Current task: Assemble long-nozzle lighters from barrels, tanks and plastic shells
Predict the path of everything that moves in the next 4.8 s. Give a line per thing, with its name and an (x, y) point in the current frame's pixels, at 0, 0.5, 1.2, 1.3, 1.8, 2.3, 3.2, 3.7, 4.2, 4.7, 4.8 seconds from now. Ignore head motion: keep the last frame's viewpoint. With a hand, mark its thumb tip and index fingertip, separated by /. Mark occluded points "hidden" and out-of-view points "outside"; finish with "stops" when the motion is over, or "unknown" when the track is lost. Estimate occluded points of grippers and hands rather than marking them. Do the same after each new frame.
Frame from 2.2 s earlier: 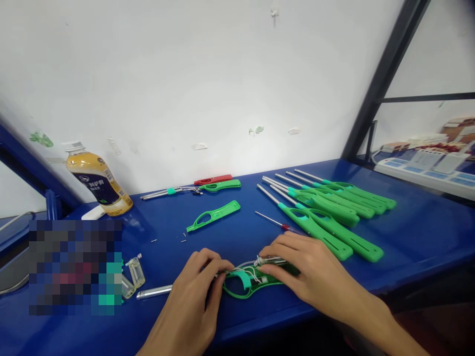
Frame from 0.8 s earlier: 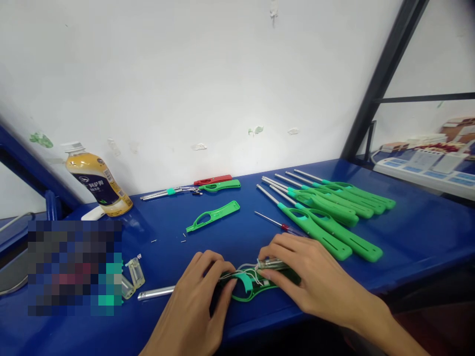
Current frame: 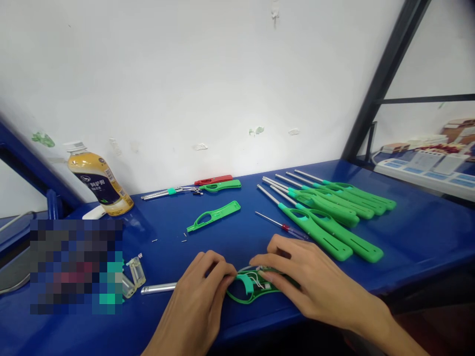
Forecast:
left hand: (225, 271)/(237, 280) (225, 272)/(239, 271) (224, 275)/(244, 269) (223, 274)/(243, 271) (224, 286)/(241, 273) (239, 300)/(242, 271) (231, 297)/(255, 273) (201, 299)/(234, 272) (225, 287)/(241, 267) (231, 287)/(246, 270) (232, 286)/(247, 270)
right hand: (264, 275)/(248, 268) (267, 273)/(251, 273) (272, 272)/(266, 270) (273, 272)/(265, 271) (273, 272)/(262, 274) (274, 270)/(263, 277) (275, 275)/(266, 281) (275, 272)/(263, 270) (272, 276)/(264, 275) stops

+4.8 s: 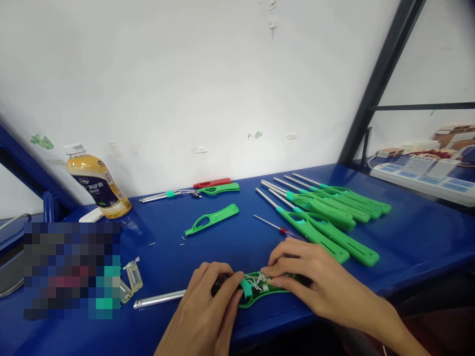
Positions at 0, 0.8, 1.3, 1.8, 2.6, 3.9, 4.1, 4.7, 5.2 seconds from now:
green lighter body with metal barrel: (242, 289) (243, 290) (242, 289) (241, 286) (240, 285) (236, 291) (231, 295) stops
green plastic shell cover: (214, 218) (214, 218) (214, 218) (214, 218) (214, 218) (209, 220) (215, 215) (249, 279) (251, 280)
left hand: (230, 290)/(245, 274) (227, 294)/(245, 276) (227, 294)/(245, 275) (236, 303)/(258, 278) (221, 301)/(253, 280) (208, 303)/(240, 276) (201, 298)/(233, 276) (195, 284)/(222, 265) (203, 286)/(221, 268)
right hand: (271, 279)/(261, 282) (271, 280)/(260, 281) (270, 279)/(259, 280) (269, 279)/(260, 281) (278, 287)/(264, 285) (218, 232)/(211, 221) (232, 224)/(214, 213) (267, 292)/(244, 267) (261, 292)/(238, 261)

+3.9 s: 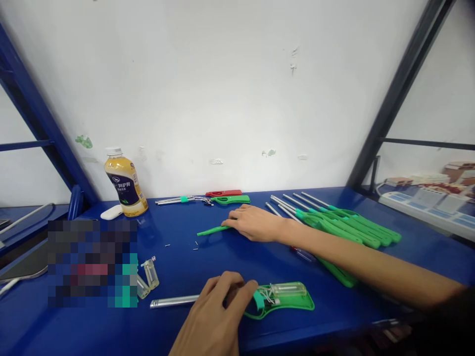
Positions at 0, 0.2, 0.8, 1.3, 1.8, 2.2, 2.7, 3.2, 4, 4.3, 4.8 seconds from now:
green plastic shell cover: (223, 227) (232, 223) (268, 285) (268, 288) (268, 297) (268, 297) (267, 296) (267, 299) (274, 291) (276, 293) (277, 301)
left hand: (224, 307)/(256, 284) (219, 300)/(252, 281) (215, 285)/(240, 270) (221, 289)/(238, 275) (220, 293)/(238, 282) (219, 295)/(236, 281) (218, 293)/(236, 282) (203, 302)/(231, 284) (233, 294)/(244, 276) (212, 291)/(233, 283) (225, 308)/(239, 300)
right hand: (230, 240)/(224, 229) (247, 233)/(230, 221) (283, 301)/(259, 276) (276, 302)/(253, 270) (275, 312)/(252, 277) (273, 309)/(252, 275) (274, 310)/(254, 283) (272, 312)/(252, 282) (277, 296)/(271, 291) (279, 298)/(274, 294) (278, 306)/(271, 296)

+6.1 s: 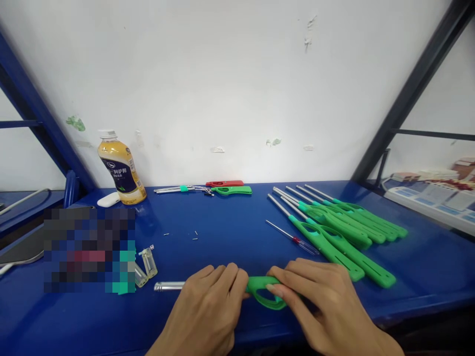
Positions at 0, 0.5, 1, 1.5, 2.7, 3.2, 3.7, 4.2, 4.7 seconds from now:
green lighter body with metal barrel: (254, 286) (252, 275) (259, 287) (258, 291) (266, 247) (261, 251) (261, 253) (262, 237) (262, 237)
green plastic shell cover: (272, 284) (280, 277) (290, 292) (286, 299) (281, 259) (277, 267) (282, 270) (290, 263) (290, 263)
left hand: (229, 283)/(247, 288) (231, 280)/(250, 262) (241, 295)/(266, 268) (228, 286)/(254, 270) (186, 243)/(195, 236) (189, 235)/(192, 233) (186, 236)/(188, 243) (237, 247)/(238, 259) (272, 254)/(279, 264)
right hand: (275, 283)/(267, 281) (287, 286)/(275, 260) (299, 276)/(279, 272) (290, 313)/(274, 278) (283, 266)/(277, 250) (311, 247)/(295, 238) (284, 290)/(275, 263) (296, 244)/(289, 244) (306, 240)/(304, 239)

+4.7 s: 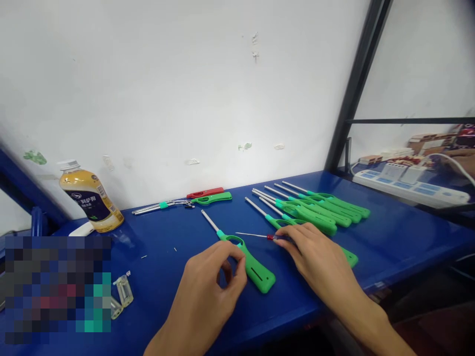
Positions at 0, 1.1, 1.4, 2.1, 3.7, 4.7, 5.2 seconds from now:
green lighter body with metal barrel: (235, 244) (235, 244) (235, 244) (236, 244) (207, 303) (207, 296) (205, 299)
green plastic shell cover: (250, 266) (250, 266) (250, 266) (252, 264) (254, 289) (262, 276) (271, 288)
red-handled screwdriver: (270, 237) (267, 209) (267, 214) (273, 242) (296, 254) (269, 239) (280, 240)
left hand: (239, 261)/(246, 269) (248, 254)/(252, 250) (252, 256)/(255, 243) (262, 275)/(272, 254) (248, 297)/(267, 269) (258, 269)/(269, 258) (264, 271)/(272, 274)
right hand: (278, 239)/(278, 238) (267, 193)/(260, 178) (270, 199)/(255, 177) (274, 232)/(256, 228) (299, 247)/(278, 235) (238, 223)/(288, 230) (250, 231)/(297, 245)

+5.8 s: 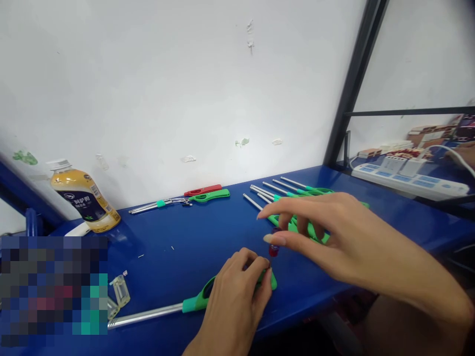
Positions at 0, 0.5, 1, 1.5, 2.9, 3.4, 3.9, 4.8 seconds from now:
green lighter body with metal barrel: (202, 298) (202, 298) (202, 298) (201, 299) (202, 298) (202, 298) (202, 297) (230, 290)
green plastic shell cover: (270, 285) (271, 285) (271, 284) (270, 285) (270, 282) (270, 282) (270, 281) (283, 299)
red-handled screwdriver: (274, 249) (274, 247) (273, 247) (271, 248) (272, 245) (271, 250) (271, 249) (301, 205)
left hand: (263, 270)/(270, 275) (264, 268)/(274, 269) (263, 268)/(275, 269) (262, 268)/(273, 272) (261, 267)/(272, 268) (261, 268)/(271, 273) (261, 269)/(271, 270) (293, 306)/(300, 286)
right hand: (263, 236)/(264, 231) (261, 237)/(260, 227) (267, 232)/(265, 230) (269, 232)/(263, 232) (257, 236)/(277, 235) (262, 242)/(277, 242) (258, 240)/(278, 238) (291, 200)/(302, 205)

